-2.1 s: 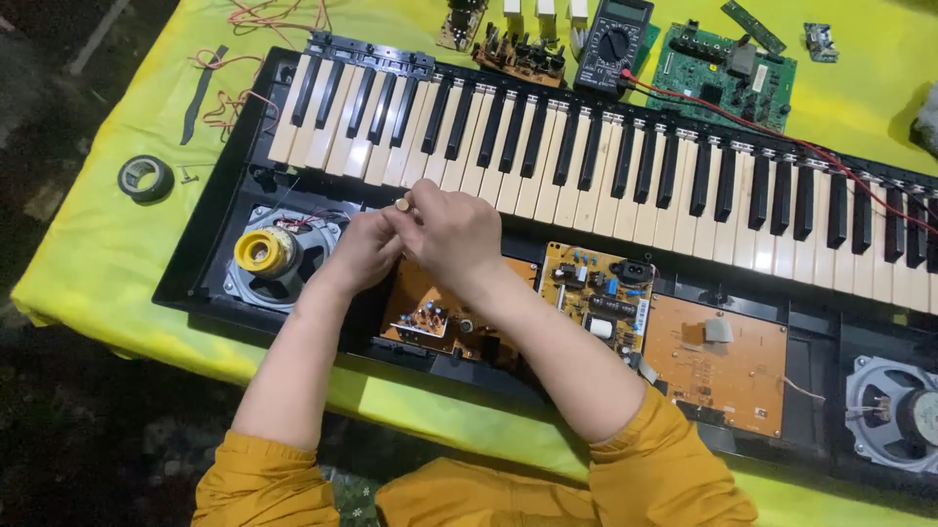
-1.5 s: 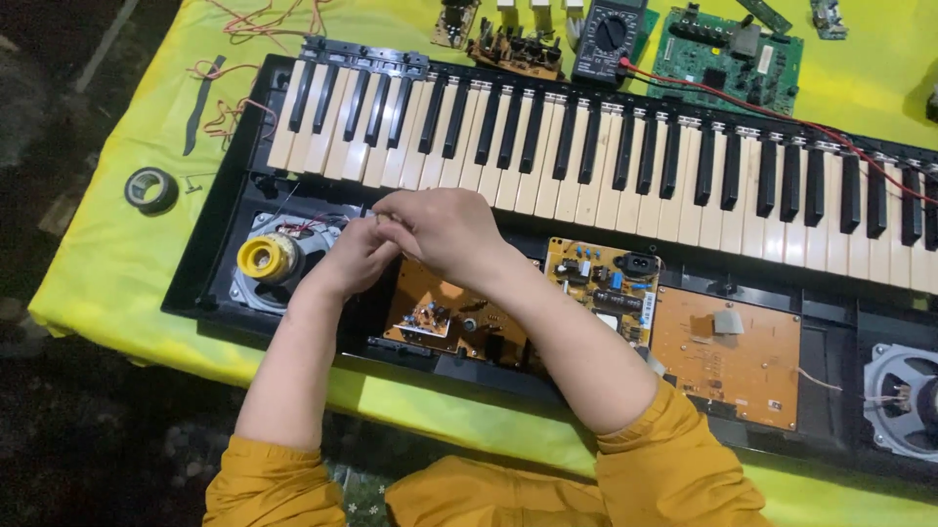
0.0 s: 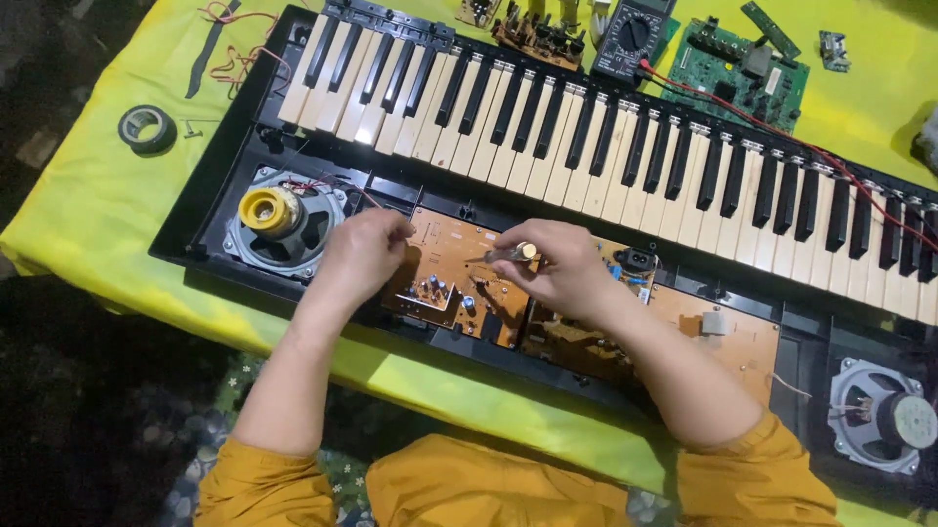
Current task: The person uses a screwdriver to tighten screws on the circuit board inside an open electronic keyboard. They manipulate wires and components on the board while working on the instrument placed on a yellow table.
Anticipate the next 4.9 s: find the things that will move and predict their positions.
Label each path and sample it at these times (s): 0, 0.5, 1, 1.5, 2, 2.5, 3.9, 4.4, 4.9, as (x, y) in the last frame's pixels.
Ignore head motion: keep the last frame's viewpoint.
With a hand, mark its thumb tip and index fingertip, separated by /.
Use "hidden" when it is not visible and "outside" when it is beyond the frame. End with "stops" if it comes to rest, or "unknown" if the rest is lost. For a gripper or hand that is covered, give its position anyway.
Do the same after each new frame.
small screwdriver with yellow cap: (513, 253) (495, 266) (497, 266) (499, 267) (498, 266) (432, 226) (454, 230) stops
right hand: (493, 264)/(490, 250) (479, 273)/(480, 262) (482, 269)/(484, 261) (483, 272)/(483, 263) (483, 272)/(483, 265) (418, 236)/(419, 221) (441, 235)/(438, 226) stops

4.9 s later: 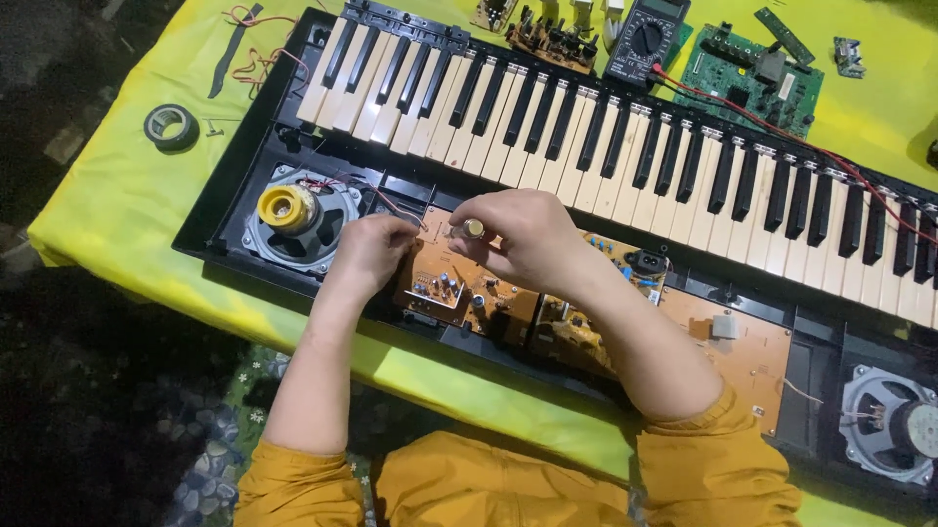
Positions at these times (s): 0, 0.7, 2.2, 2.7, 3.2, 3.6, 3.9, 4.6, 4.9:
small screwdriver with yellow cap: (466, 230) (464, 232) (450, 234) (447, 234) (448, 233) (447, 226) (417, 223) stops
right hand: (457, 235)/(455, 228) (456, 239)/(451, 229) (433, 241)/(432, 230) (431, 242)/(429, 229) (433, 241)/(430, 229) (433, 236)/(429, 222) (410, 234)/(421, 227) (403, 231)/(398, 200) (404, 232)/(405, 216)

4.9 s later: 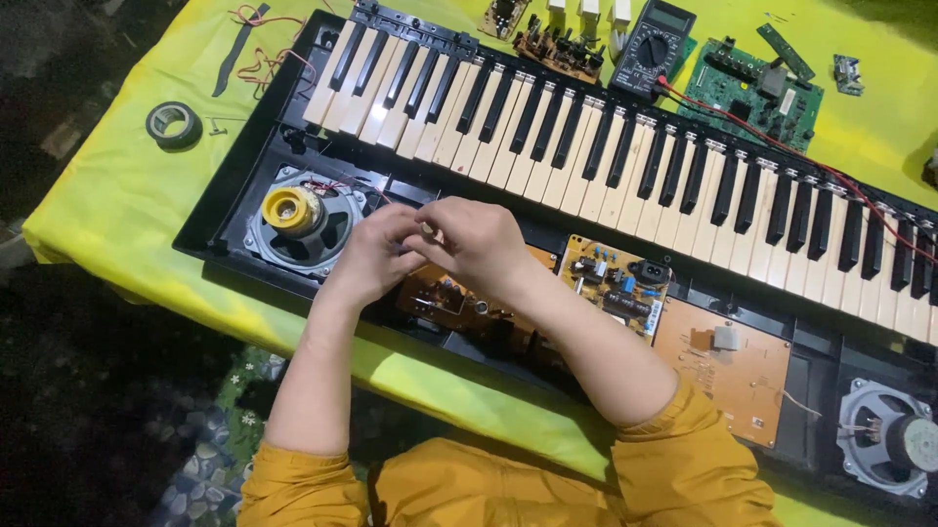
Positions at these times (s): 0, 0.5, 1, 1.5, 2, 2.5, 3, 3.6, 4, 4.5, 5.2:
small screwdriver with yellow cap: (428, 230) (436, 226) (443, 230) (434, 231) (431, 221) (427, 229) (431, 227) (434, 237) (435, 238) (442, 233) (429, 251)
left hand: (432, 253)/(431, 242) (427, 249)/(441, 234) (441, 246)/(447, 233) (445, 243)/(449, 216) (433, 243)/(440, 224) (437, 241)/(433, 230) (441, 239)/(447, 225) (440, 249)/(444, 238) (441, 244)/(447, 231) (373, 260)/(380, 232) (376, 264)/(386, 234)
right hand: (411, 236)/(412, 221) (429, 235)/(442, 226) (445, 236)/(436, 222) (434, 232)/(429, 226) (426, 237)/(419, 202) (418, 238)/(425, 230) (419, 236)/(435, 230) (431, 251)/(432, 240) (422, 244)/(435, 237) (421, 245)/(425, 231) (414, 262)/(411, 246)

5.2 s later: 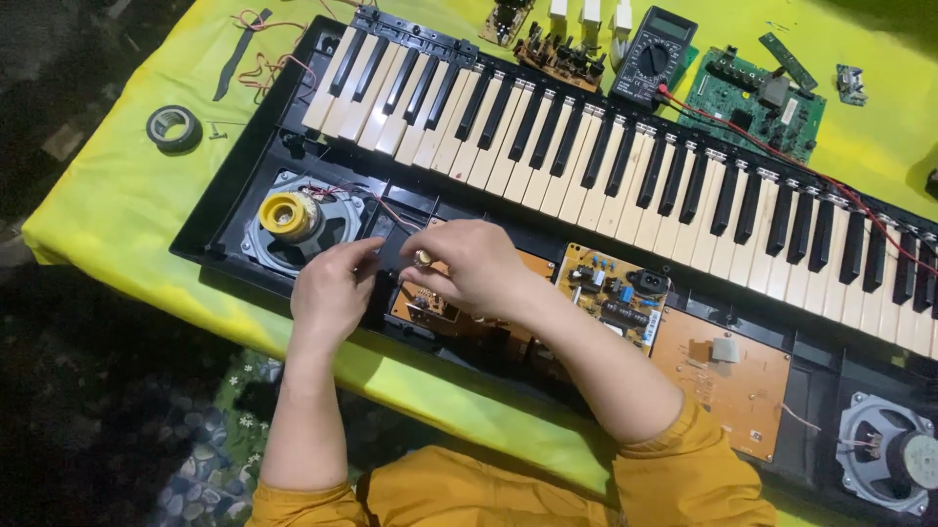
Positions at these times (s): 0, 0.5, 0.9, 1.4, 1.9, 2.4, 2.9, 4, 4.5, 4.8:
small screwdriver with yellow cap: (422, 259) (419, 276) (414, 280) (413, 278) (408, 280) (406, 287) (414, 286) (419, 292) (418, 293) (411, 313)
left hand: (371, 271)/(381, 240) (377, 284)/(394, 268) (370, 279)/(389, 263) (369, 280)/(388, 264) (382, 293)/(391, 284) (390, 310)/(395, 310) stops
right hand: (406, 271)/(403, 254) (400, 293)/(402, 278) (397, 296)/(399, 279) (397, 292)/(399, 277) (394, 296)/(394, 279) (391, 301)/(392, 286) (396, 303)/(399, 292) (397, 309)/(406, 295) (398, 312)/(406, 299) (397, 326)/(413, 315)

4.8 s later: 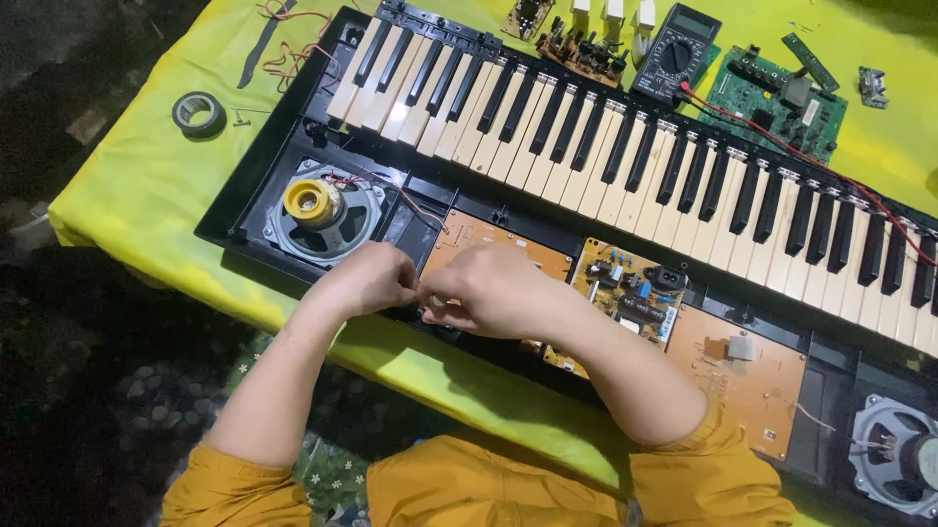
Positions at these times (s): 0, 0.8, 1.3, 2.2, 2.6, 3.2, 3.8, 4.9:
small screwdriver with yellow cap: (435, 300) (461, 317) (459, 317) (462, 301) (456, 296) (441, 297) (436, 295) (422, 290)
right hand: (422, 313)/(438, 302) (472, 333)/(470, 320) (472, 334)/(470, 321) (472, 307)/(470, 296) (462, 298)/(463, 289) (444, 306)/(455, 299) (443, 303)/(454, 300) (418, 293)/(415, 282)

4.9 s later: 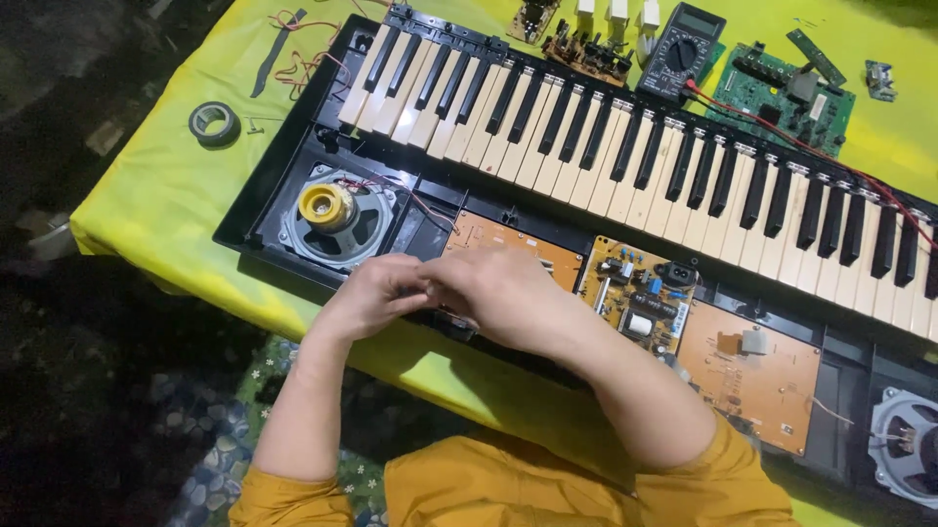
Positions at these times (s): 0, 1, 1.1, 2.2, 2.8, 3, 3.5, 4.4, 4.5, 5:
right hand: (431, 294)/(428, 283) (414, 307)/(445, 290) (418, 303)/(413, 277) (422, 298)/(421, 273) (407, 312)/(409, 277) (421, 302)/(422, 282) (414, 301)/(427, 285) (420, 304)/(437, 295) (418, 306)/(435, 297) (431, 304)/(440, 286)

